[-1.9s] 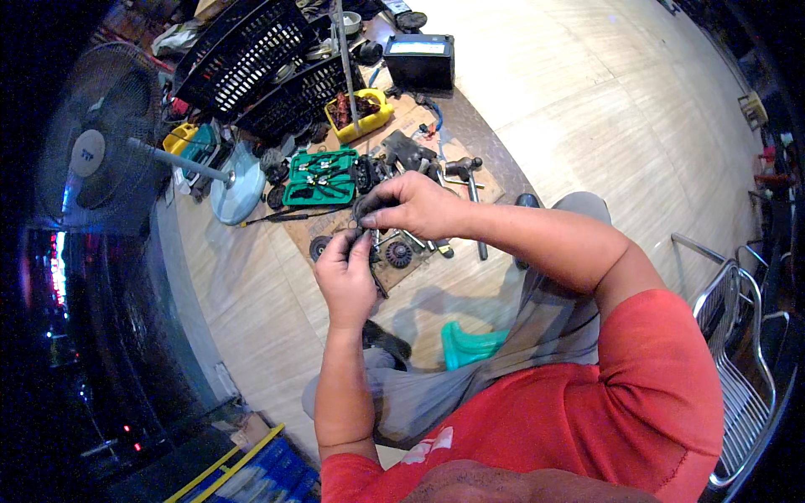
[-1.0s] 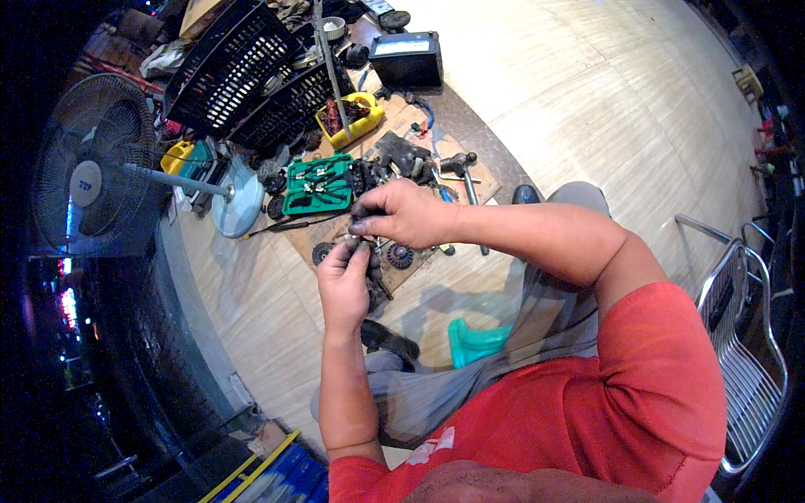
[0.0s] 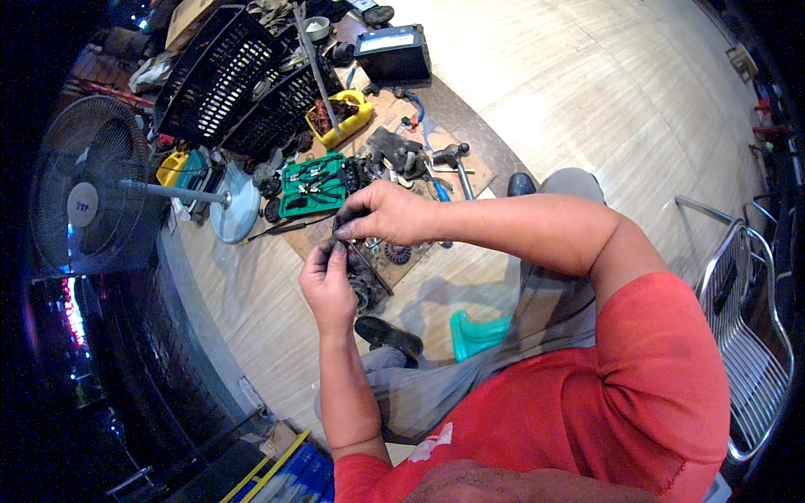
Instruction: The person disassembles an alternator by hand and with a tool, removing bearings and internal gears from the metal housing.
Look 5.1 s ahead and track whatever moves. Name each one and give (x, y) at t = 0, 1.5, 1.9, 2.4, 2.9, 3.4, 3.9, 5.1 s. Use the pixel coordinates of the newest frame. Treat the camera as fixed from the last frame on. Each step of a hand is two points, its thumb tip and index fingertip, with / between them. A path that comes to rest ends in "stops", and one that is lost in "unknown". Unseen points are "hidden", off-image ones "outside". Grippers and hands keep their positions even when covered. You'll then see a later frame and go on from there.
thin dark metal rod: (338, 239) (346, 237) (358, 241) (352, 239) (356, 243) (362, 237) stops
left hand: (342, 246)/(344, 240) (346, 244)/(356, 244) (357, 249)/(363, 254) (332, 242)/(343, 234) (355, 247)/(364, 243) (360, 248)/(353, 246) (358, 236)/(372, 236) (358, 244)/(357, 239)
right hand: (342, 238)/(340, 230) (363, 237)/(362, 227) (378, 243)/(374, 237) (376, 239)/(373, 225) (376, 243)/(358, 235) (379, 233)/(374, 224) (380, 234)/(373, 230) (372, 228)/(372, 218)

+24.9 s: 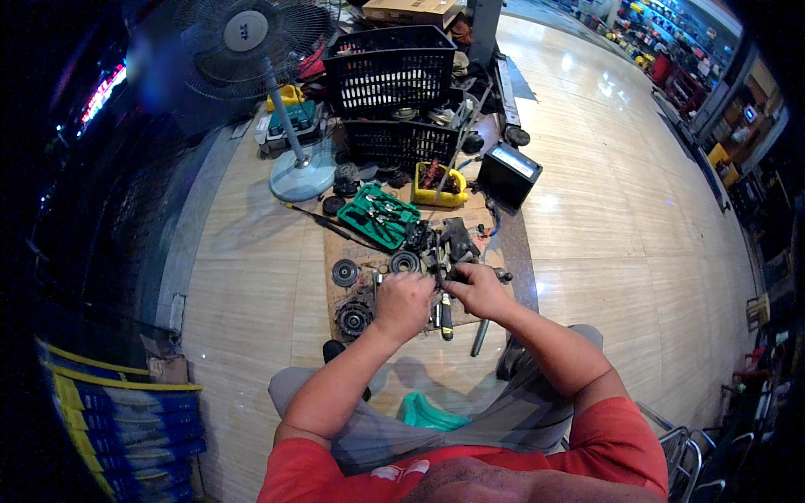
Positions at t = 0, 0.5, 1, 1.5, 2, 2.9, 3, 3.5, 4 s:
left hand: (432, 292)/(427, 292) (431, 290)/(428, 288) (435, 294)/(430, 291) (430, 296)/(427, 295) (430, 294)/(429, 293) (429, 291)/(426, 293) (423, 286)/(418, 286) (419, 282)/(410, 285) (416, 280)/(408, 281)
right hand: (443, 285)/(453, 288) (443, 287)/(452, 286) (447, 286)/(451, 283) (444, 290)/(450, 287) (446, 289)/(451, 288) (444, 288)/(454, 286) (447, 282)/(456, 280) (455, 276)/(462, 271) (457, 282)/(459, 265)

